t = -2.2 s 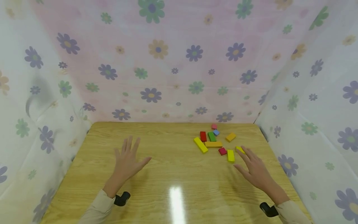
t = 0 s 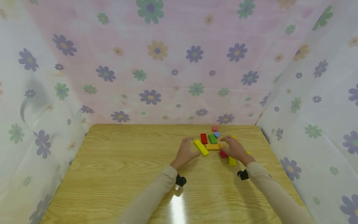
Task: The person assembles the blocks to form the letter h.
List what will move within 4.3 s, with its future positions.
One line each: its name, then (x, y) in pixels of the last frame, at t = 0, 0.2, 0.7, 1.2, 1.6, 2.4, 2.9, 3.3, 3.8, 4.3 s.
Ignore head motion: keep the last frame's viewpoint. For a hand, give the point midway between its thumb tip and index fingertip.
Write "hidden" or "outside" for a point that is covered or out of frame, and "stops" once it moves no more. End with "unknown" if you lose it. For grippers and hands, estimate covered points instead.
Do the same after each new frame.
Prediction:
long yellow block: (201, 147) (201, 147) (202, 147) (199, 147) (197, 149) (184, 159) (172, 173) (165, 184) (160, 192) (158, 195)
left hand: (200, 146) (204, 146) (207, 147) (204, 148) (202, 151) (188, 162) (178, 175) (170, 185) (165, 194) (163, 198)
right hand: (224, 145) (223, 145) (220, 145) stops

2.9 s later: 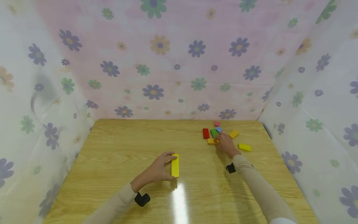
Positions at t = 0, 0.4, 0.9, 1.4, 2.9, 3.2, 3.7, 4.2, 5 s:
long yellow block: (175, 166) (168, 175) (163, 184) stops
long orange block: (214, 141) (214, 141) (214, 141) (214, 141) (205, 151) (207, 151) (209, 152) (205, 148) (189, 147)
left hand: (180, 168) (173, 177) (168, 186) (166, 190) (165, 190) (164, 190) (165, 188) stops
right hand: (219, 142) (219, 142) (219, 142) (221, 142) (208, 151) (208, 152) (211, 153) (206, 147) (190, 147)

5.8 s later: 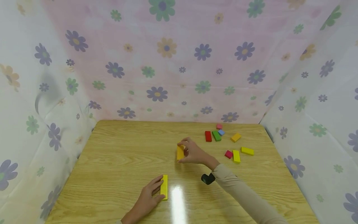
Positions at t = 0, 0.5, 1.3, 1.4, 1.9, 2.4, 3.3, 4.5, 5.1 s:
long orange block: (180, 153) (173, 157) (166, 164) stops
left hand: (167, 189) (167, 189) (167, 189) (167, 189) (167, 189) (168, 189) (167, 186) (170, 177) (170, 178)
right hand: (180, 154) (173, 158) (166, 165) (166, 166) (165, 167) (167, 166) (169, 164) (204, 148) (219, 147)

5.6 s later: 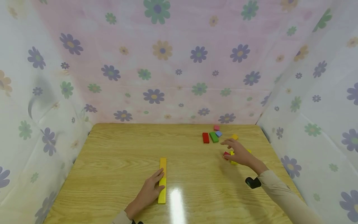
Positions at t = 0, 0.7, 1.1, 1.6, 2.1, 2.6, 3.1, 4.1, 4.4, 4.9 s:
short yellow block: (233, 157) (233, 157) (234, 155) (233, 155) (234, 155) (231, 150) (219, 148) (203, 145) (196, 143) (188, 143)
right hand: (225, 151) (235, 158) (236, 159) (236, 157) (238, 158) (235, 155) (224, 152) (207, 149) (200, 149) (193, 149)

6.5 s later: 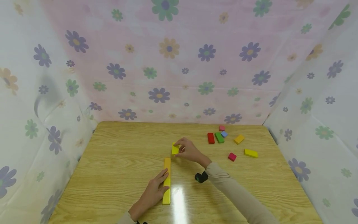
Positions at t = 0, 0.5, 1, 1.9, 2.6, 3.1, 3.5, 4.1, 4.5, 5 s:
short yellow block: (175, 149) (170, 150) (168, 151) stops
right hand: (177, 151) (172, 152) (170, 153) (170, 155) (179, 153) (189, 151) (199, 150) (215, 148) (223, 149) (234, 149)

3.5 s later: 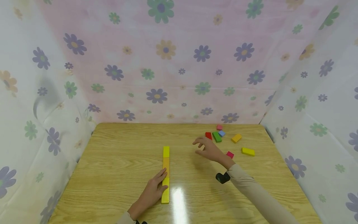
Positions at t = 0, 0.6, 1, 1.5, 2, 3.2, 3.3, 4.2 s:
right hand: (197, 149) (212, 147) (220, 148) (231, 147) (242, 147) (251, 152) stops

